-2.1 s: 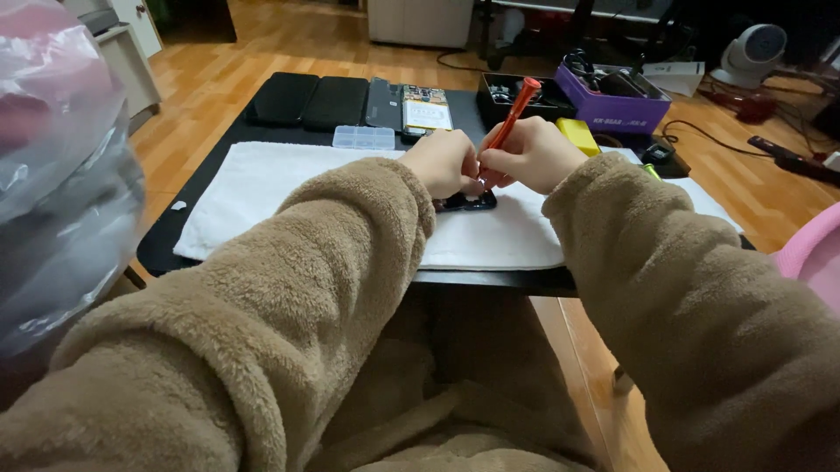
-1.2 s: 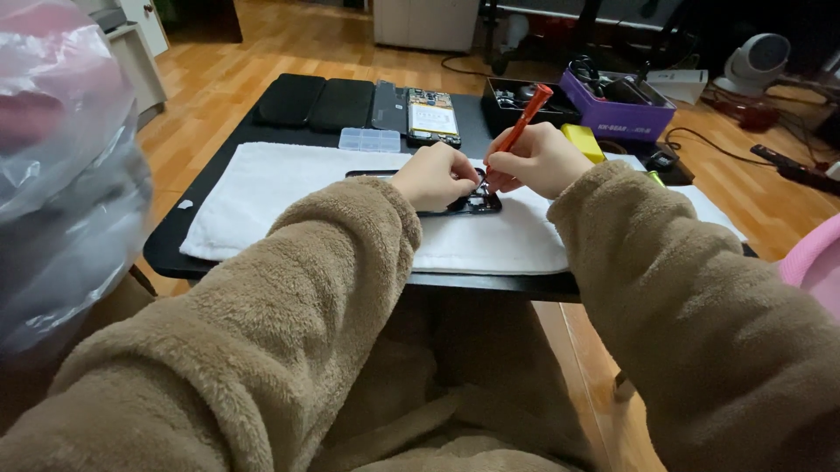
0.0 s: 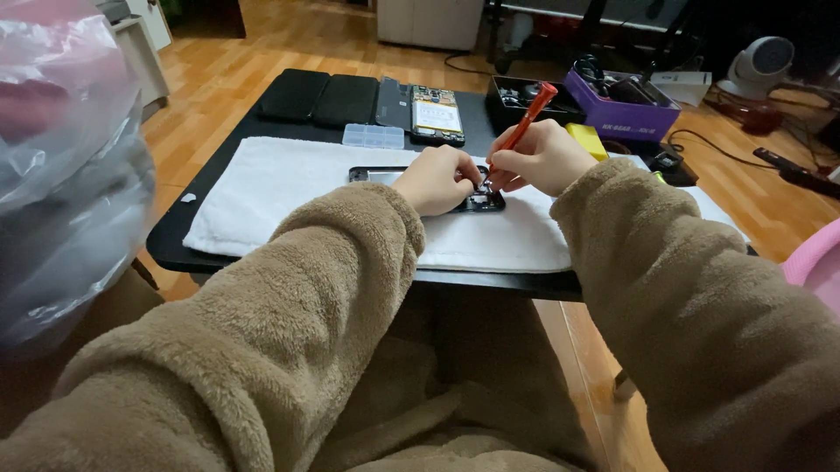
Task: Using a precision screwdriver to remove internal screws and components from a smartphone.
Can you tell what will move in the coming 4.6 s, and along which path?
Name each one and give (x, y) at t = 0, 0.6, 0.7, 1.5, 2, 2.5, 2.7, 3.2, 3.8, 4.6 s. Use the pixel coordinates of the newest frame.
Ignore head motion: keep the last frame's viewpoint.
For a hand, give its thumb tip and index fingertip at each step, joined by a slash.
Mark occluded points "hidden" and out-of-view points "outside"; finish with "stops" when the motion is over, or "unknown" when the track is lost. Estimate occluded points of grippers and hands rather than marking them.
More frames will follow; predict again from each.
red precision screwdriver: (518, 131) (513, 127) (512, 124) (515, 131) (506, 124) (513, 130) (510, 127) (500, 123) (515, 131) (501, 126)
left hand: (468, 184)/(483, 185) (487, 180)/(491, 169) (500, 175)/(501, 167) (452, 172)/(467, 168) (450, 177)/(461, 171) (450, 177)/(461, 172) (449, 177)/(462, 172) (450, 177)/(461, 172) (459, 176)/(474, 172) (473, 186)/(481, 182)
right hand: (491, 162)/(485, 160) (480, 149)/(498, 168) (475, 139)/(496, 166) (491, 127)/(512, 133) (497, 144)/(489, 134) (500, 131)/(500, 131) (503, 141)/(494, 135) (472, 130)/(482, 142) (491, 142)/(508, 163) (483, 144)/(492, 146)

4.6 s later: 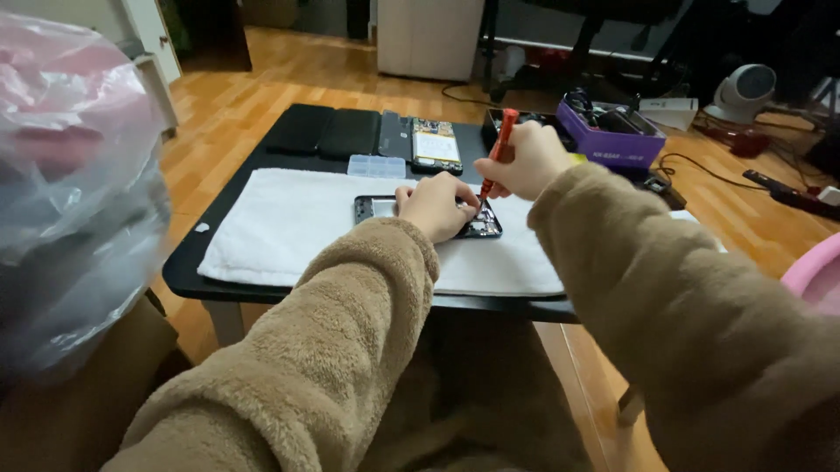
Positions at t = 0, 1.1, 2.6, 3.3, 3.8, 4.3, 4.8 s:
red precision screwdriver: (497, 155) (493, 161) (583, 164) (538, 165) (529, 159) (547, 197) (647, 176)
small black phone component: hidden hidden (516, 181) hidden hidden (527, 220) (519, 215)
left hand: (472, 210)/(479, 207) (468, 212)/(476, 211) (482, 245)/(476, 198) (464, 224)/(448, 197) (459, 223)/(440, 191) (474, 226)/(448, 194) (525, 232)/(505, 211)
right hand: (481, 171)/(489, 173) (469, 179)/(495, 182) (564, 177)/(571, 178) (535, 183)/(528, 166) (517, 179)/(521, 168) (529, 217)/(535, 217) (632, 154)/(601, 171)

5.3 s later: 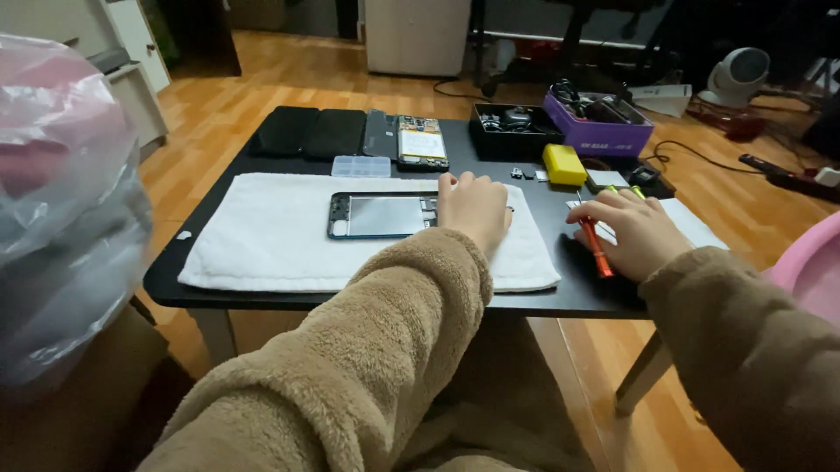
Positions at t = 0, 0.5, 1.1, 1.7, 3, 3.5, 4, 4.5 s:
red precision screwdriver: (592, 239) (570, 232) (541, 241) stops
white cotton swab: hidden hidden (625, 226) (617, 215) (539, 195) (533, 200) (516, 208) (517, 210)
right hand: (583, 238)/(571, 221) (582, 223)/(557, 213) (637, 216)/(642, 214) (619, 219)/(620, 219) (550, 190)/(540, 187) (534, 198)/(534, 195) (523, 201)/(520, 202) (524, 206)/(520, 209)

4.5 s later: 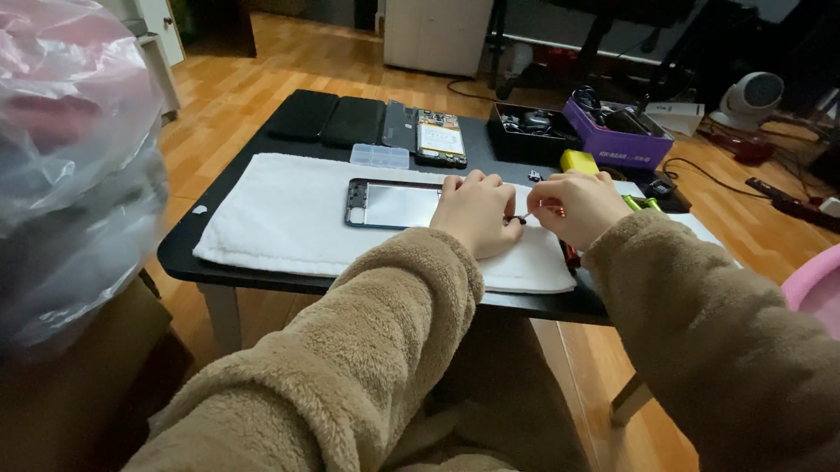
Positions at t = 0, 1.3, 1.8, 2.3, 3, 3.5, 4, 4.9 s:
white cotton swab: (532, 214) (531, 217) (532, 216) (530, 216) (531, 218) (528, 217) (527, 216) (605, 190)
right hand: (540, 210)/(535, 213) (538, 213)/(534, 215) (539, 211)/(533, 211) (540, 214)/(532, 216) (539, 214)/(526, 212) (537, 216)/(529, 218) (537, 214)/(529, 215) (601, 210)/(593, 213)

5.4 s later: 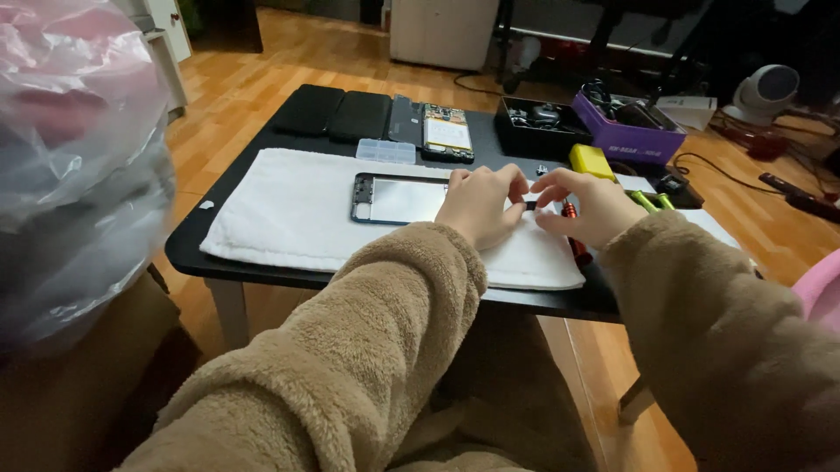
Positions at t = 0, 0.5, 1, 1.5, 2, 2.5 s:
small black phone component: (529, 206) (527, 195) (526, 189) (522, 197) (513, 203) (503, 202)
left hand: (521, 206)/(522, 196) (517, 192)/(519, 172) (517, 187)/(512, 160) (481, 156)/(484, 148) (450, 177)/(451, 179) (444, 176)/(453, 178)
right hand: (540, 223)/(536, 193) (532, 208)/(524, 186) (528, 193)/(526, 181) (529, 210)/(529, 193) (520, 214)/(512, 199) (510, 212)/(501, 197)

